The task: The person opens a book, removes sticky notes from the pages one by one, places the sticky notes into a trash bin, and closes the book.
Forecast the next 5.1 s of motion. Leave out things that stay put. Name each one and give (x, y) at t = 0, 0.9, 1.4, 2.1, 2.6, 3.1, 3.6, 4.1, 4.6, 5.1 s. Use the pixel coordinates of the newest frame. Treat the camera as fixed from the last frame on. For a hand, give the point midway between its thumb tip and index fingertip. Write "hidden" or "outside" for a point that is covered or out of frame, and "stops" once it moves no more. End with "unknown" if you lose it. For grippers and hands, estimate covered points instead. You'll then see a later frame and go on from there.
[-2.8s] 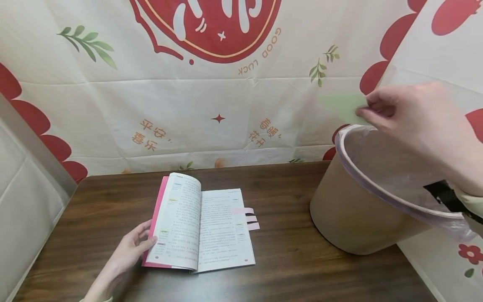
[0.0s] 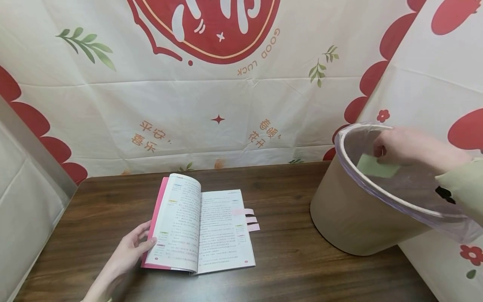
right hand: (389, 159) (384, 127) (357, 124) (308, 151) (287, 170) (273, 187) (268, 199) (262, 207) (255, 212) (253, 211)

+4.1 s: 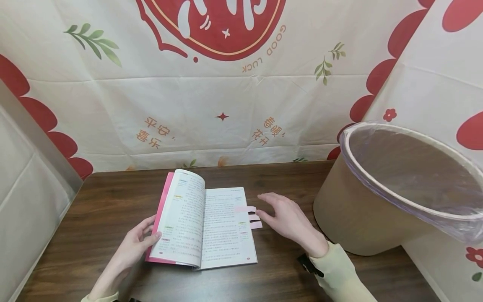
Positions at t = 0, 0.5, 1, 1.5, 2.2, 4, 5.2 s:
right hand: (265, 205) (258, 210) stops

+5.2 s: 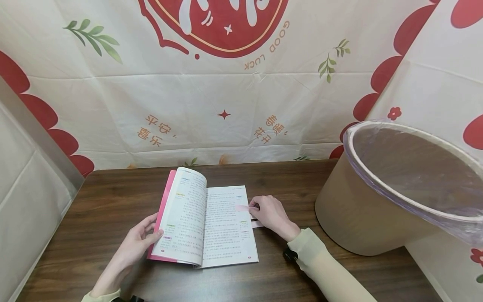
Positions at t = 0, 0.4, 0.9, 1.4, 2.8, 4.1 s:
pink sticky note strip: (247, 208) (247, 208) (247, 208) (247, 208) (247, 210) (258, 200)
right hand: (257, 209) (257, 210) (257, 210) (258, 211) (258, 212) (271, 204)

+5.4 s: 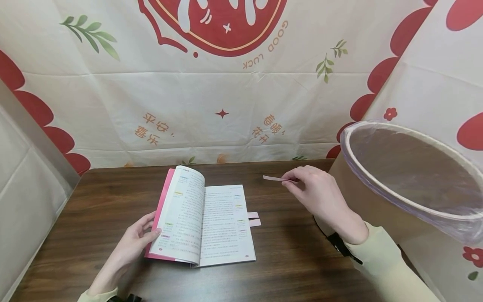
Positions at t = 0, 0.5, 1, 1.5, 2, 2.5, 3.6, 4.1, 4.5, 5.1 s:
pink sticky note strip: (275, 179) (282, 173) (295, 162) (314, 150) (336, 134) (353, 124) (379, 114) (386, 117) (385, 125) (378, 142)
right hand: (291, 184) (299, 178) (313, 167) (334, 154) (354, 141) (375, 131) (398, 116) (405, 119) (402, 129) (394, 146)

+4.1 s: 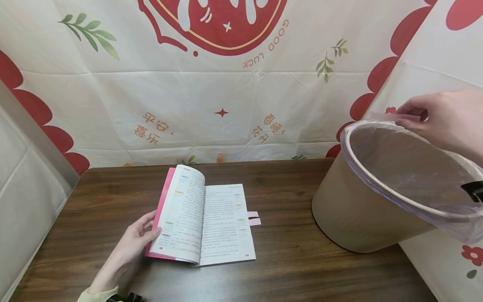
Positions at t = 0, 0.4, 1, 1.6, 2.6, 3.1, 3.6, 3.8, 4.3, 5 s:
pink sticky note strip: (386, 117) (385, 124) (378, 142) (377, 151) hidden hidden hidden hidden hidden hidden
right hand: (405, 119) (402, 128) (394, 145) (396, 153) (394, 154) (392, 137) (379, 126) (369, 134) (346, 148) (317, 169)

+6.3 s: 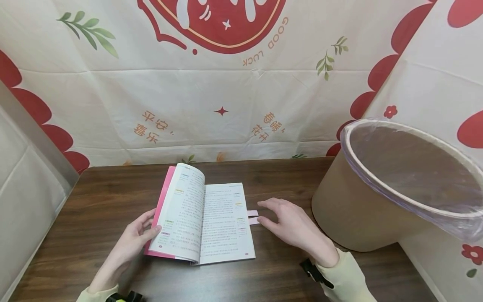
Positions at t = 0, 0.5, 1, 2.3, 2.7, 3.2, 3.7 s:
right hand: (266, 212) (261, 214) (257, 215) (252, 211) stops

